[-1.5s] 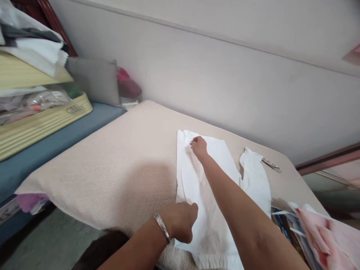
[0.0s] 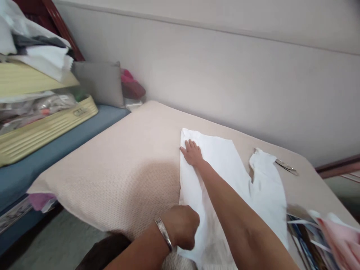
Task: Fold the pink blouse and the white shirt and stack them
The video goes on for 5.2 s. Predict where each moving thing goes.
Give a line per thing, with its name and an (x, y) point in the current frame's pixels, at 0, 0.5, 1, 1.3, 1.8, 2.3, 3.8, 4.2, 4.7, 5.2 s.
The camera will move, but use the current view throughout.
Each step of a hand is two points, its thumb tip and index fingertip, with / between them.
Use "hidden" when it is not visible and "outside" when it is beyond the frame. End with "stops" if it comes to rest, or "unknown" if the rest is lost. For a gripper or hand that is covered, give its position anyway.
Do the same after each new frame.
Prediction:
white shirt: (225, 176) (225, 195) (223, 197) (236, 202) (242, 202) (229, 192) (220, 201) (214, 200) (214, 200) (216, 201)
left hand: (189, 242)/(188, 233) (179, 189)/(178, 193) (185, 184)/(183, 189) (219, 184)/(218, 191) (253, 166)/(245, 160) (231, 156)/(230, 154) (198, 155)/(198, 151) (185, 158)/(184, 151) (180, 155)/(183, 151) (170, 134)/(165, 139)
right hand: (183, 147)/(186, 141) (182, 192)/(187, 175) (217, 255)/(215, 226) (282, 241)/(286, 255) (279, 254)/(268, 237) (257, 249)/(246, 231) (245, 260)/(237, 243) (253, 267)/(238, 249) (239, 262)/(238, 240) (235, 249)/(235, 243)

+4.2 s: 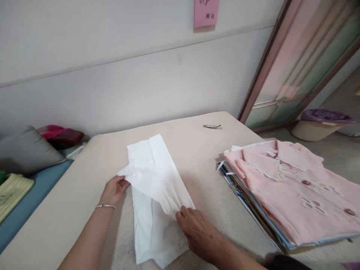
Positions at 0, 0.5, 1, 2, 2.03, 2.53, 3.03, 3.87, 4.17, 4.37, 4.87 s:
white shirt: (157, 197) (156, 197) (156, 197) (158, 190) stops
left hand: (126, 177)/(125, 171) (121, 177)/(121, 173) (95, 169)/(92, 176) (146, 151)/(141, 149) (146, 151)/(141, 149) (158, 153)/(157, 152) (147, 153)/(143, 153) (126, 153)/(123, 155) (149, 139)/(148, 139) (152, 144)/(152, 144) (147, 146)/(144, 143)
right hand: (193, 227)/(181, 222) (175, 234)/(173, 217) (178, 224)/(177, 220) (176, 221)/(172, 210) (176, 221)/(172, 210) (178, 222)/(177, 219) (180, 222)/(177, 219) (179, 220)/(176, 217) (181, 216)/(178, 217) (182, 217)/(178, 217) (184, 211)/(181, 214)

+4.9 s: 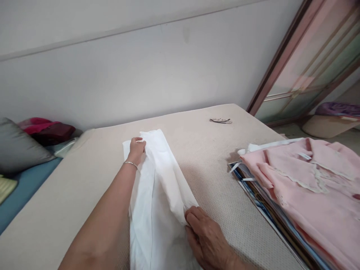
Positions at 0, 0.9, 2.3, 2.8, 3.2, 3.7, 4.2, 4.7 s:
white shirt: (159, 195) (157, 193) (160, 193) (161, 205) (161, 201) (162, 204) (159, 204) (162, 202)
left hand: (145, 143)/(142, 139) (166, 158)/(162, 152) (168, 151)/(162, 145) (183, 182)/(175, 166) (189, 232)/(185, 203) (137, 207)/(140, 210) (136, 214)/(136, 216) (137, 213)/(136, 214)
right hand: (191, 227)/(188, 232) (189, 225)/(191, 237) (191, 238)/(193, 239) (198, 205)/(203, 217) (204, 198)/(207, 208) (200, 216)/(207, 221) (195, 214)/(200, 217) (195, 203)/(201, 206)

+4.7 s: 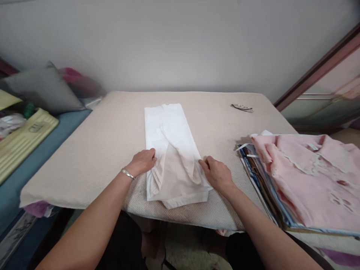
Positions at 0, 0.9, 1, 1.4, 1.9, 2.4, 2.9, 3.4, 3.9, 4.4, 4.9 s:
left hand: (154, 158)/(153, 159) (154, 158)/(154, 158) (154, 158)/(153, 158) (144, 155)/(144, 158) (143, 155)/(144, 157) (142, 158)/(144, 158) (155, 164)/(154, 163) (159, 176)/(159, 176) (155, 166)/(151, 171) (153, 172)/(154, 171) (144, 205)/(158, 187)
right hand: (201, 162)/(204, 167) (205, 158)/(207, 164) (201, 150)/(204, 156) (190, 141)/(195, 141) (180, 161)/(183, 146) (191, 185)/(192, 171) (212, 161)/(212, 161) (217, 160)/(216, 160) (208, 170)/(210, 174) (206, 177)/(207, 177) (222, 190)/(208, 180)

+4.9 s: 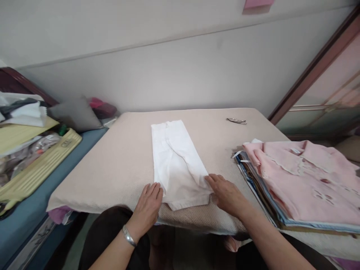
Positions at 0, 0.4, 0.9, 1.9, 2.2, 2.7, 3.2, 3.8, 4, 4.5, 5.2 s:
white shirt: (177, 165) (178, 170) (171, 163) (172, 160) (172, 160) (171, 159) (171, 157) (170, 157) (172, 157) (169, 157) (167, 158)
left hand: (153, 206)/(165, 191) (149, 207)/(160, 202) (141, 152)/(143, 154) (152, 149)/(152, 151) (152, 153)/(150, 153) (159, 155)/(155, 148) (174, 166)/(169, 157) (174, 166)/(169, 156) (175, 166)/(170, 156) (179, 170)/(171, 156) (176, 168)/(170, 154)
right hand: (221, 191)/(207, 184) (221, 194)/(212, 193) (201, 149)/(205, 152) (191, 150)/(192, 147) (190, 146)/(192, 147) (178, 150)/(183, 142) (177, 168)/(182, 156) (176, 160)/(182, 150) (176, 150)/(183, 142) (156, 155)/(158, 145) (155, 153)/(156, 144)

